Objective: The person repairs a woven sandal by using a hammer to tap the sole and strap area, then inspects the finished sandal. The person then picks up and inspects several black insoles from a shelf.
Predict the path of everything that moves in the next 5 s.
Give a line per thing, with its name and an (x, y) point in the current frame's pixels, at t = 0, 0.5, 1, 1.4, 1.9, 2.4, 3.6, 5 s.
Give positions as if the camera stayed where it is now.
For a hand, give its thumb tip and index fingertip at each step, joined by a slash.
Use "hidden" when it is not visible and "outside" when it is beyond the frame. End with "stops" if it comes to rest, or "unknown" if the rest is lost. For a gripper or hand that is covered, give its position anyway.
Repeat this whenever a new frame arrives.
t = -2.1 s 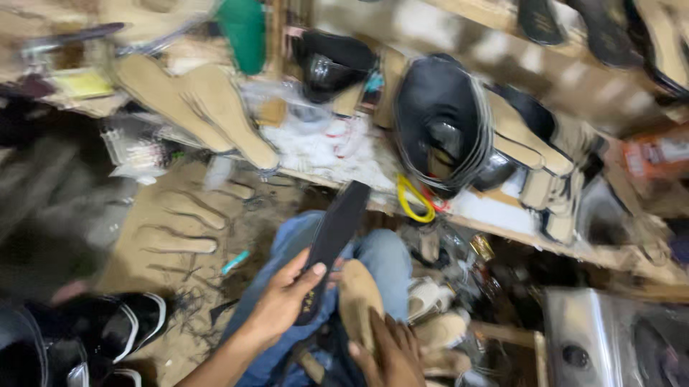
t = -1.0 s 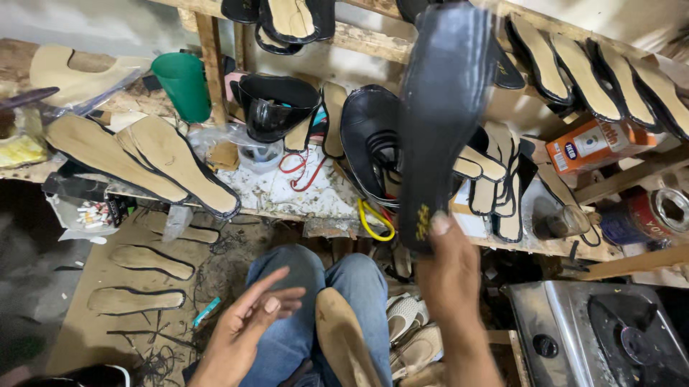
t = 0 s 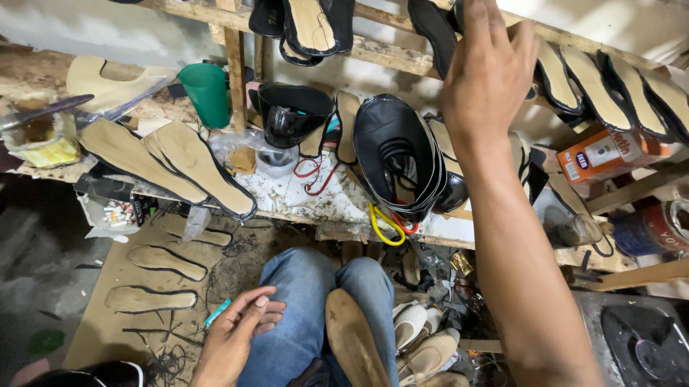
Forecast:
black insole with gold logo: (433, 30) (406, 47) stops
thick stack of black-edged tan insoles: (312, 27) (312, 27) (280, 115) (253, 191) (306, 239) (328, 240) (368, 246) outside
single thin tan insole: hidden hidden hidden hidden hidden (313, 245) (320, 263) hidden
left hand: (261, 301)/(273, 292) (260, 301)/(271, 293) (293, 279)/(304, 269) (235, 196)/(308, 179) (292, 247)/(317, 237) (311, 268)/(308, 238) (330, 294)/(310, 239) (285, 279)/(311, 257)
right hand: (471, 44)/outside (391, 41)/outside outside (302, 313)/(307, 267) (349, 303)/(376, 263) (335, 312)/(362, 266) (356, 314)/(373, 272) outside

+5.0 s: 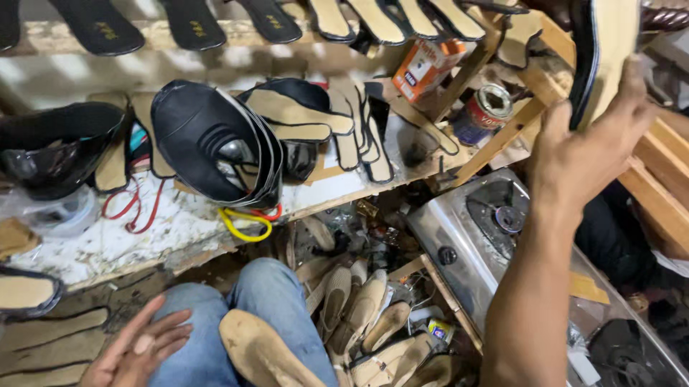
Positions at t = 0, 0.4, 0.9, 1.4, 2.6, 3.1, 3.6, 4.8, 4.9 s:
thick stack of black-edged tan insoles: (605, 54) (595, 69) hidden hidden hidden hidden (597, 107) stops
fanned bunch of square-toed tan insoles: (353, 18) (353, 18) (353, 18) (353, 18) outside (311, 11) (249, 51) (167, 97) (171, 103)
pair of black-edged tan insoles: (436, 16) (436, 16) (436, 16) (436, 16) (436, 16) (436, 16) (436, 16) outside outside
left hand: (140, 338)/(169, 294) (149, 319)/(166, 290) (138, 322)/(153, 297) (291, 124)/(294, 93) outside outside (257, 31)/(271, 37) (222, 117)/(236, 92) (223, 124)/(243, 99)
right hand: (565, 106)/(625, 72) (563, 117)/(591, 90) (537, 84)/(578, 43) (378, 18)/outside outside (353, 42)/outside (384, 82)/outside (402, 25)/(425, 15) (410, 30)/(427, 26)

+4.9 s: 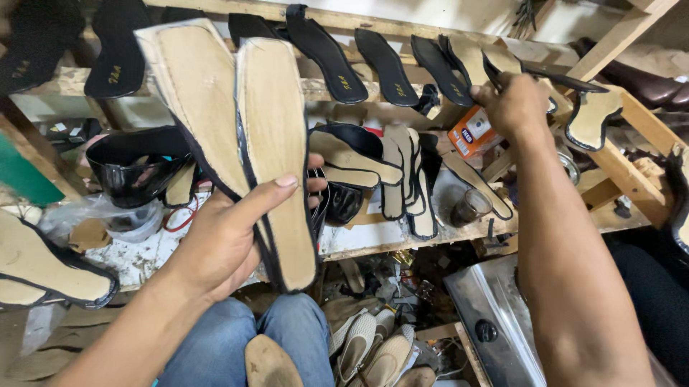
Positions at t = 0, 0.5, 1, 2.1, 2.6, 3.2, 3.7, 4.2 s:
fanned bunch of square-toed tan insoles: (245, 145) (216, 198) (208, 218) (225, 231) (225, 231) (259, 219) (308, 217) (271, 211)
small stack of black-edged tan insoles: (592, 118) (592, 118) (592, 118) (564, 40) (609, 62) (678, 97) (439, 170) (320, 220)
pair of black-edged tan insoles: (495, 65) (521, 53) (512, 67) hidden hidden hidden hidden hidden
left hand: (287, 180)/(308, 157) (252, 228)/(275, 203) (238, 244)/(258, 219) (250, 258)/(273, 239) (250, 266)/(273, 248) (275, 234)/(307, 231) (291, 218)/(348, 214) (257, 223)/(338, 204)
right hand: (476, 97)/(494, 93) (546, 74)/(542, 52) (502, 89)/(536, 75) (591, 71)/(599, 51) (585, 113)/(610, 84) (609, 154)/(687, 122) (390, 301)/(428, 249) (340, 317)/(371, 255)

